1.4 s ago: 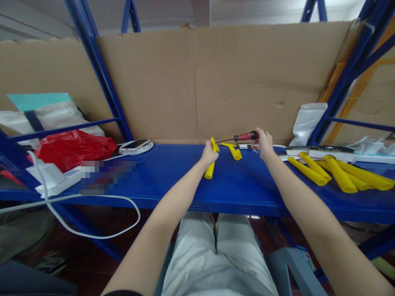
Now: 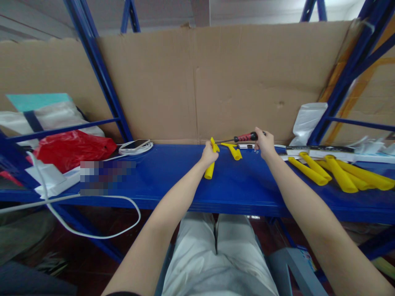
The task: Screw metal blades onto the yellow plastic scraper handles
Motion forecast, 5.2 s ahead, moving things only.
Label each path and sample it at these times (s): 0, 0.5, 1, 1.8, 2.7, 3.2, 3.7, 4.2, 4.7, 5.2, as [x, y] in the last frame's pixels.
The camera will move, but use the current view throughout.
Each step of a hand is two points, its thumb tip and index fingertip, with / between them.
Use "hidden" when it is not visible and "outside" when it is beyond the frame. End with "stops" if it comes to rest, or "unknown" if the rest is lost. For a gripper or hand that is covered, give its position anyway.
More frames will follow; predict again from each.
red and black screwdriver: [245, 137] [245, 138] [243, 145] [227, 161] stops
yellow plastic scraper handle: [212, 160] [211, 160] [211, 158] [215, 158] [218, 159] stops
left hand: [216, 155]/[214, 145] [216, 155]/[214, 145] [215, 153]/[214, 143] [221, 153]/[221, 140] [224, 156]/[230, 145] [223, 155]/[228, 144] [223, 155]/[227, 143] [225, 156]/[230, 142] [228, 151]/[226, 137] [229, 149]/[229, 141]
right hand: [253, 126]/[257, 133] [254, 127]/[258, 134] [251, 133]/[252, 137] [226, 156]/[228, 156] [231, 145]/[230, 146] [233, 145]/[231, 147] [265, 151]/[264, 152] [260, 152]/[258, 153] [246, 136]/[242, 138] [243, 137]/[231, 137]

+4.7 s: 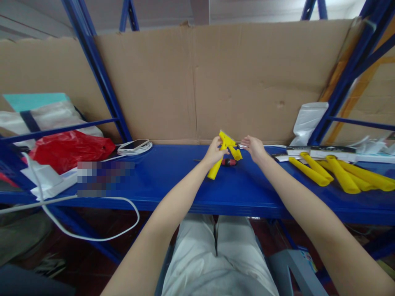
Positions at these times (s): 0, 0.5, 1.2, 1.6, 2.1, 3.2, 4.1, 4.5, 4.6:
yellow plastic scraper handle: [220, 156] [220, 158] [220, 159] [214, 155] [213, 157] [213, 157] [214, 158] [218, 146] [220, 152]
left hand: [228, 151]/[226, 137] [229, 150]/[229, 142] [229, 150]/[231, 143] [219, 147]/[219, 140] [215, 149]/[214, 142] [216, 149]/[213, 141] [217, 150]/[214, 142] [217, 150]/[224, 136] [218, 154]/[231, 143]
right hand: [246, 136]/[242, 138] [243, 137]/[231, 137] [242, 139]/[232, 138] [243, 137]/[235, 139] [234, 153]/[227, 154] [231, 156]/[225, 157] unknown

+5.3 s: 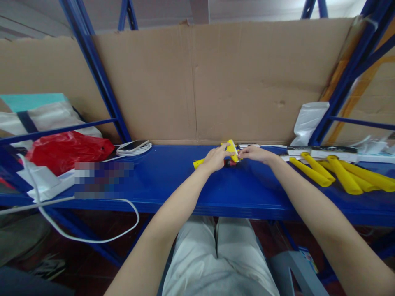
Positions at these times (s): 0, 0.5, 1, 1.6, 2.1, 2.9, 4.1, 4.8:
thin metal scraper blade: [235, 150] [263, 148] [267, 153] stops
right hand: [236, 157]/[238, 159] [261, 147]/[262, 152] [263, 148]/[273, 152] [262, 148]/[273, 151] unknown

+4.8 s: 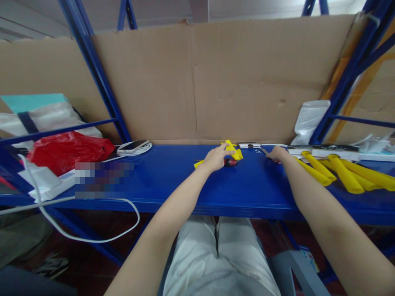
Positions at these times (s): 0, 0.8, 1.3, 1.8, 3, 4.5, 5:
yellow plastic scraper handle: [216, 155] [219, 156] [229, 155] [228, 151] [228, 152] [231, 146] [228, 147]
left hand: [222, 158]/[234, 153] [223, 157]/[234, 149] [225, 159]/[238, 152] [221, 156]/[232, 149] [223, 157]/[232, 150] [234, 154]/[238, 147] [235, 151]/[236, 145]
right hand: [264, 155]/[268, 159] [253, 147]/[252, 144] [237, 151]/[229, 147] [245, 148]/[244, 145] [240, 154]/[237, 154] [249, 129]/[239, 134] [241, 138]/[233, 139]

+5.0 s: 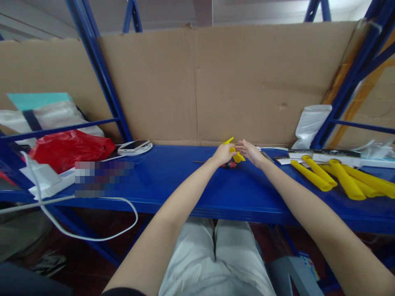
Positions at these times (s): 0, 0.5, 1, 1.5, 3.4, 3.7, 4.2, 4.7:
right hand: [241, 141]/[233, 142] [240, 158]/[234, 157] [238, 159]/[233, 156] stops

